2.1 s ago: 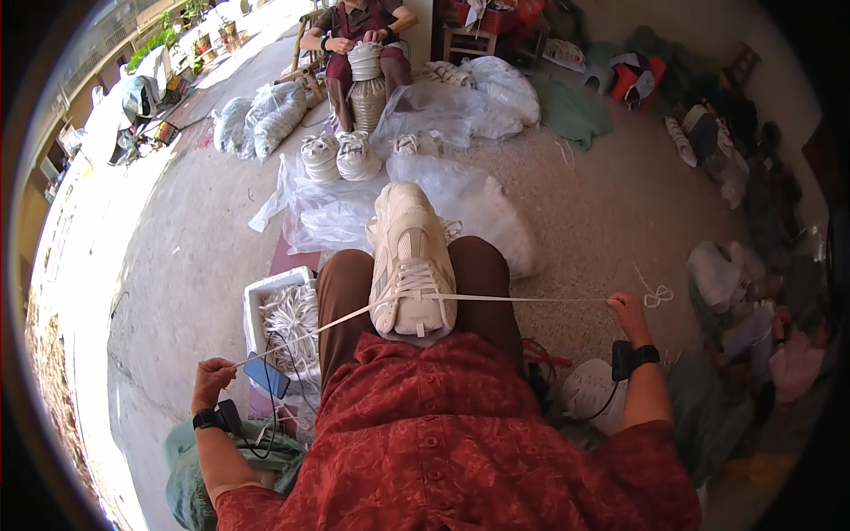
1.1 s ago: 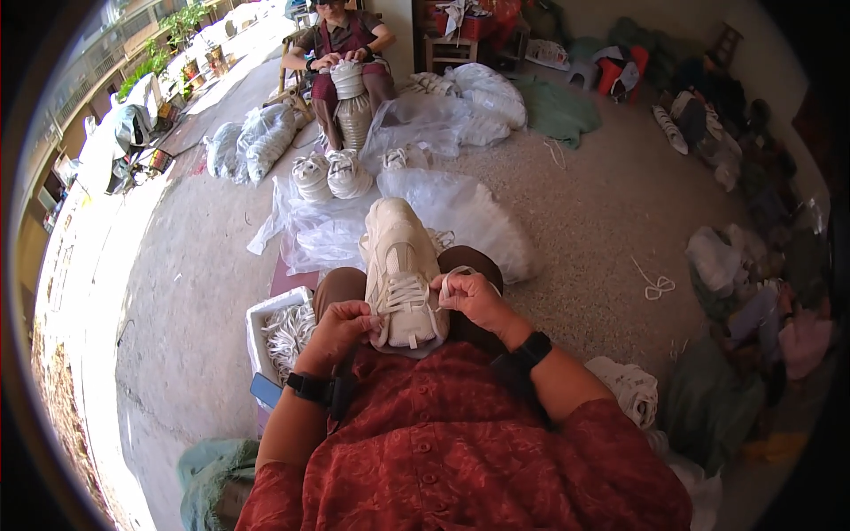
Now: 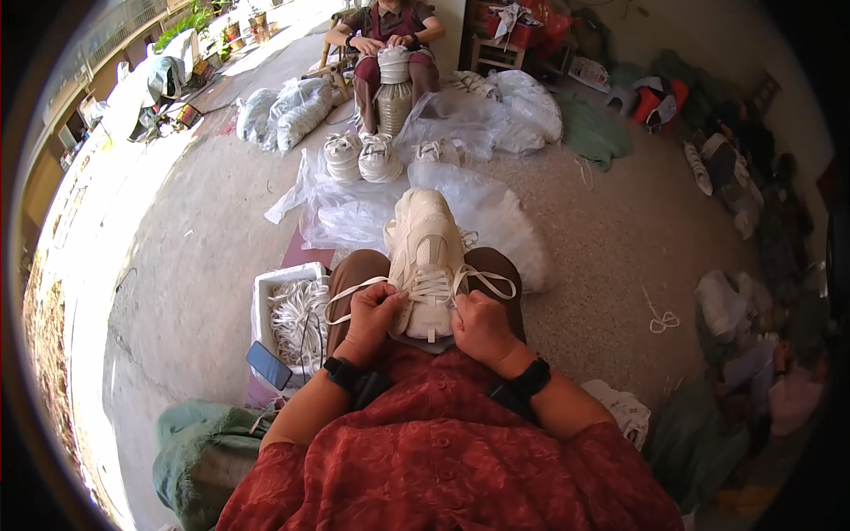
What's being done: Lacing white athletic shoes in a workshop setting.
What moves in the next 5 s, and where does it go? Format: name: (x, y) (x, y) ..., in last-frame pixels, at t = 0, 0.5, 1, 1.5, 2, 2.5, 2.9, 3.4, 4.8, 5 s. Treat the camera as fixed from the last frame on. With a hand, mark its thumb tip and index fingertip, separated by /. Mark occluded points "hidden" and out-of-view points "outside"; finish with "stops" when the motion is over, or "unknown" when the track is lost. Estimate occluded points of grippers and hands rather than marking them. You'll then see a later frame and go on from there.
left hand: (404, 295)/(400, 305) (412, 311)/(403, 303) (397, 299)/(396, 299) (441, 317)/(436, 316) (447, 311)/(444, 309) (345, 328)/(342, 335) (305, 302)/(300, 312) (310, 340)/(307, 333) (411, 299)/(411, 300) (422, 300)/(422, 303)
right hand: (453, 314)/(461, 310) (457, 310)/(459, 308) (409, 308)/(413, 303) (462, 324)/(468, 312) (459, 314)/(460, 304) (458, 328)/(462, 331) (549, 303)/(552, 326) (546, 337)/(551, 344) (649, 524)/outside (668, 517)/outside

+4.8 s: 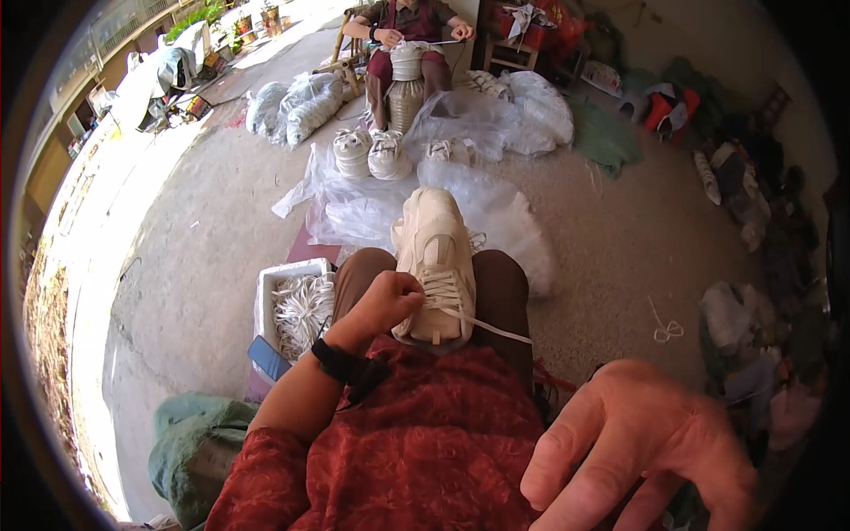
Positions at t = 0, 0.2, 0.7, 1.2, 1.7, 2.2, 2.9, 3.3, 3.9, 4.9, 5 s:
left hand: (417, 299)/(417, 300) (428, 301)/(428, 304) (422, 308)/(417, 306) (424, 288)/(417, 288) (404, 293)/(392, 290) (410, 292)/(402, 296) (416, 286)/(418, 287) (409, 293)/(410, 286) (346, 311)/(346, 310) (341, 312)/(342, 318) (389, 336)/(388, 338)
right hand: outside outside (646, 501)/(641, 521) (491, 338)/(489, 309) (488, 341)/(485, 327) (494, 335)/(492, 324) (502, 325)/(507, 322) (554, 322)/(550, 315) (575, 339)/(581, 342) (489, 338)/(493, 340) (467, 315)/(480, 317)

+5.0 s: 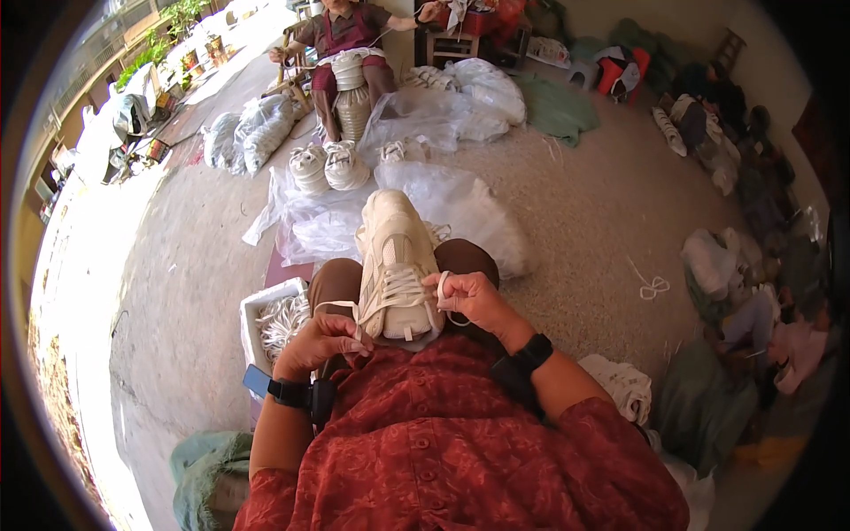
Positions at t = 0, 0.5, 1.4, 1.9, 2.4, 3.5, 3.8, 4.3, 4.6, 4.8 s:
left hand: (363, 342)/(363, 344) (361, 313)/(364, 309) (369, 305)/(369, 310) (379, 309)/(378, 313) (387, 314)/(380, 316) (421, 328)/(408, 328) (326, 326)/(323, 330) (416, 330)/(406, 328) (301, 331)/(299, 336) (275, 346)/(272, 345)
right hand: (436, 308)/(448, 308) (433, 303)/(442, 303) (441, 304)/(435, 301) (415, 341)/(417, 341) (410, 310)/(402, 311) (452, 356)/(457, 365) (526, 291)/(530, 303) (516, 346)/(528, 354) (539, 316)/(540, 311) (555, 309)/(555, 309)

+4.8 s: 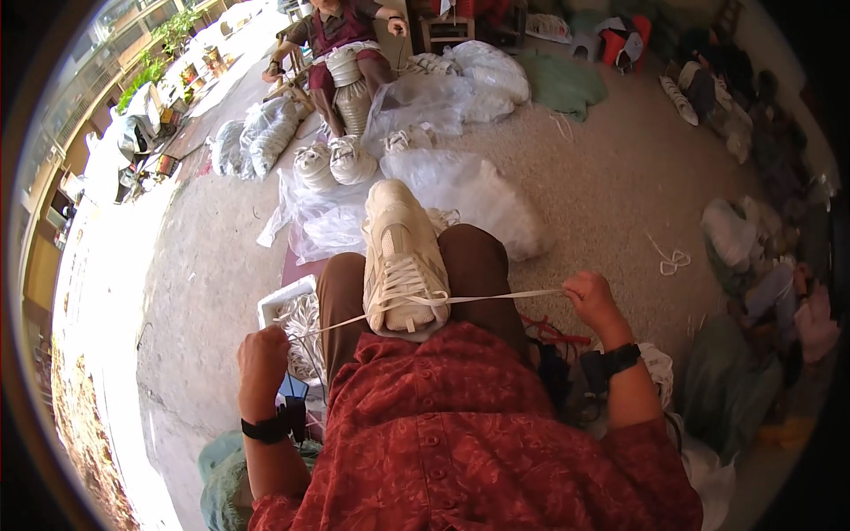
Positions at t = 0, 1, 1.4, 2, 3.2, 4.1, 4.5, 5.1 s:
left hand: (285, 343)/(281, 342) (416, 330)/(414, 326) (414, 328)/(412, 326) (428, 307)/(425, 304) (378, 307)/(375, 305) (377, 313)/(377, 305) (368, 318)/(357, 291) (361, 321)/(357, 297)
right hand: (567, 290)/(567, 290) (439, 293)/(448, 293) (437, 296)/(443, 297) (439, 302)/(440, 297) (408, 315)/(400, 312) (386, 314)/(393, 312) (493, 289)/(488, 291) (486, 226)/(486, 230)

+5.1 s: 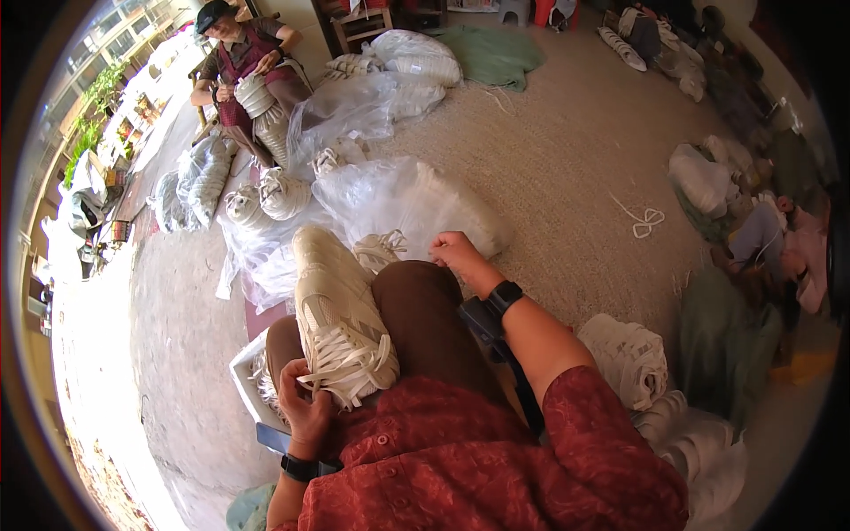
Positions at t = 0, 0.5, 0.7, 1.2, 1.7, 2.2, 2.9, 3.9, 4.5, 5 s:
white sneaker upper: (345, 348) (349, 358) (357, 367) (353, 360) (292, 382) (387, 349) (422, 325) (506, 296) (526, 289) (562, 305)
white shoelace: (347, 356) (351, 370) (358, 378) (356, 371) (289, 381) (420, 336) (460, 321) (541, 299) (557, 284) (577, 301)
white sneaker upper with laces: (380, 251) (381, 252) (379, 255) (383, 193) (471, 208) (370, 385) (363, 378) (439, 273) (451, 251) (542, 315)
left hand: (315, 389)/(305, 366) (336, 400)/(322, 371) (344, 402)/(324, 375) (343, 404)/(327, 377) (295, 372)/(293, 337) (390, 309)/(382, 283) (338, 325)/(346, 319) (401, 289)/(414, 272) (436, 292)/(447, 268) (439, 321)/(432, 293)
right hand: (429, 247)/(431, 250) (382, 251)/(380, 240) (376, 257)/(375, 242) (393, 207)/(396, 199) (467, 256)/(472, 233) (449, 397)/(422, 378) (424, 390)/(429, 372) (476, 356)/(482, 330) (465, 353)/(473, 312) (542, 324)/(549, 315)

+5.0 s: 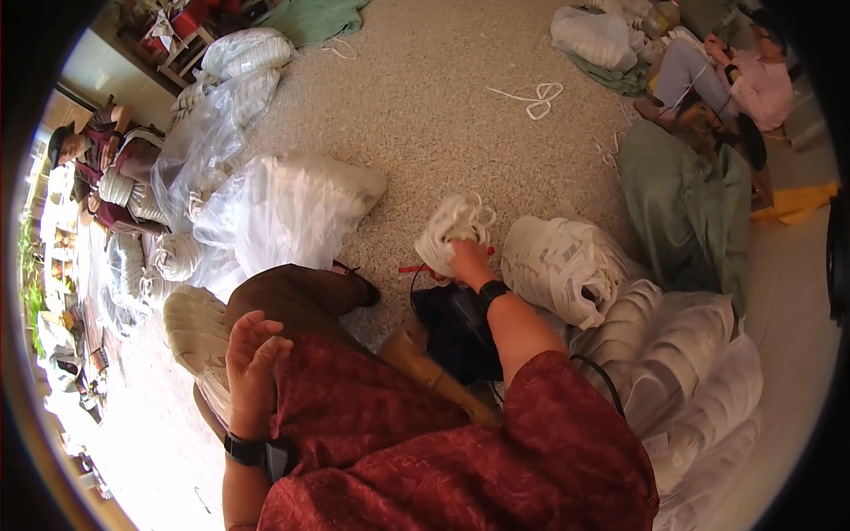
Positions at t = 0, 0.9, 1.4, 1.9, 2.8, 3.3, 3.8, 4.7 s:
white sneaker upper: (453, 235) (483, 209) (473, 235) (483, 232) stops
white shoelace: (467, 223) (496, 205) (483, 234) (454, 250) hidden hidden hidden hidden
white sneaker upper with laces: (436, 255) (462, 225) (459, 252) hidden hidden hidden hidden hidden
stack of white sneaker uppers: (198, 339) (198, 339) (198, 339) (228, 359) (223, 354) stops
white shoelace: hidden hidden hidden hidden hidden (276, 418) (228, 454) (169, 457)
left hand: (274, 340)/(261, 314) (296, 347)/(292, 331) (269, 357)/(267, 346) (220, 402)/(191, 391) (209, 412)/(203, 404) (285, 417)/(281, 417) (226, 455)/(237, 454) outside
right hand: (447, 261)/(452, 247) (471, 246)/(472, 240) (470, 268)/(470, 268) (363, 248)/(365, 238) (243, 382)/(223, 337) (277, 301)/(272, 292) (231, 332)/(230, 319) (156, 389)/(172, 381)

